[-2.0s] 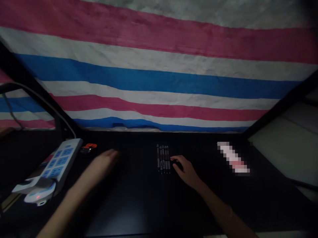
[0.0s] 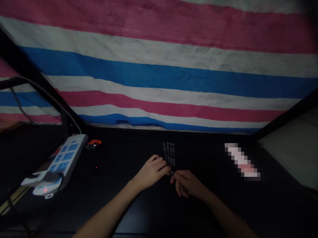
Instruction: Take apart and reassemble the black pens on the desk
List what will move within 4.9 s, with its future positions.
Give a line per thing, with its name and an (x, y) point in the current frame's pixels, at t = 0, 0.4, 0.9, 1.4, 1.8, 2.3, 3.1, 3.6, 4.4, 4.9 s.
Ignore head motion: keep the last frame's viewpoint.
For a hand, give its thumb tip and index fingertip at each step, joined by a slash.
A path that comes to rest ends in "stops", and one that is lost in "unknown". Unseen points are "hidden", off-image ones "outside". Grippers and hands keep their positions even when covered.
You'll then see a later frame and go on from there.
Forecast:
left hand: (169, 172)/(170, 170) (167, 173)/(163, 176) (163, 156)/(163, 159) (163, 155)/(162, 159) (163, 155)/(162, 159) (162, 154)/(162, 160) (153, 146)/(154, 151) (164, 157)/(163, 161) (161, 155)/(162, 159) (161, 156)/(162, 160)
right hand: (173, 174)/(171, 184) (171, 179)/(172, 185) (170, 184)/(171, 186) (171, 178)/(170, 184) (171, 180)/(169, 186) (170, 189)/(172, 188) (171, 193)/(173, 188) (170, 185)/(173, 184) (172, 178)/(169, 184) (171, 180)/(171, 190)

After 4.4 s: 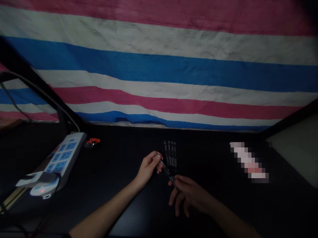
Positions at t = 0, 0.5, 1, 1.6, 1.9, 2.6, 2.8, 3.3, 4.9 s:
black pen: (166, 171) (167, 171) (167, 171) (164, 166) (165, 167) (163, 166) (163, 165) (161, 156) (164, 157)
left hand: (162, 155)/(163, 159) (162, 156)/(163, 160) (162, 156)/(164, 161) (166, 159)/(164, 145) (166, 158)/(163, 147) (164, 155)/(162, 146) (164, 155)/(161, 146) (159, 152)/(160, 141) unknown
right hand: (173, 179)/(171, 185) (172, 181)/(173, 191) (173, 182)/(173, 194) (173, 176)/(171, 180) (173, 177)/(171, 180) (173, 177)/(171, 180) (172, 177)/(171, 180) (172, 177)/(171, 180) (183, 163)/(177, 163)

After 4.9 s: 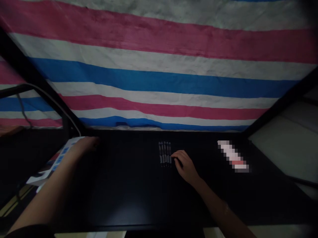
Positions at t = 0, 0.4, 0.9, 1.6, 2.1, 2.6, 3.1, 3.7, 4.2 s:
black pen: (160, 154) (160, 154) (160, 154) (158, 154) (158, 154) (158, 154) (155, 160) (157, 167) (156, 169)
right hand: (177, 159)/(171, 158) (177, 159)/(171, 158) (172, 163)/(167, 159) (166, 166)/(161, 165) (165, 168)/(161, 168) (168, 163)/(164, 162) (167, 179)/(161, 174) (160, 180)/(161, 187) (159, 178)/(160, 185)

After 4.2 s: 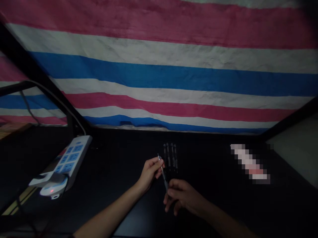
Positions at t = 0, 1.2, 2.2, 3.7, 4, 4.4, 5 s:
black pen: (163, 175) (165, 174) (164, 174) (165, 173) (166, 173) (166, 171) (163, 165)
left hand: (164, 159)/(165, 167) (165, 158)/(165, 166) (162, 156)/(162, 163) (163, 157)/(164, 164) (163, 158)/(164, 164) (163, 159)/(164, 165) (165, 158)/(161, 147)
right hand: (167, 187)/(167, 192) (169, 185)/(166, 189) (167, 198)/(169, 194) (170, 180)/(169, 187) (170, 179)/(169, 187) (169, 183)/(174, 187) (173, 174)/(172, 179)

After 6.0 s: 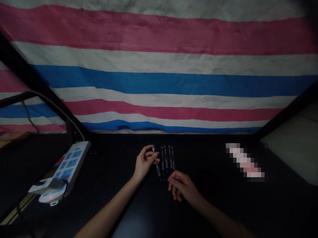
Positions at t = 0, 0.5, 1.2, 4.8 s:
left hand: (158, 153)/(154, 146) (161, 152)/(160, 144) (102, 173)/(98, 170) unknown

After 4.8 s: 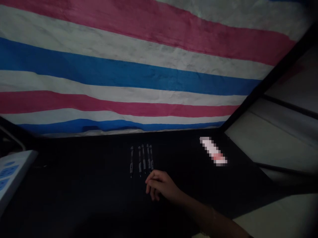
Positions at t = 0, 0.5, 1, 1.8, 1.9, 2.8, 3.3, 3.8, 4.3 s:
black pen: (140, 161) (140, 161) (140, 161) (140, 162) (138, 163) (144, 166) (136, 179) (135, 182) (132, 184)
right hand: (148, 183)/(148, 183) (148, 182)/(148, 183) (148, 181)/(139, 178) (139, 179)/(136, 184) (138, 181)/(135, 185) (149, 171)/(156, 170) (139, 190)/(138, 200) (138, 190)/(134, 202) (135, 197)/(135, 199)

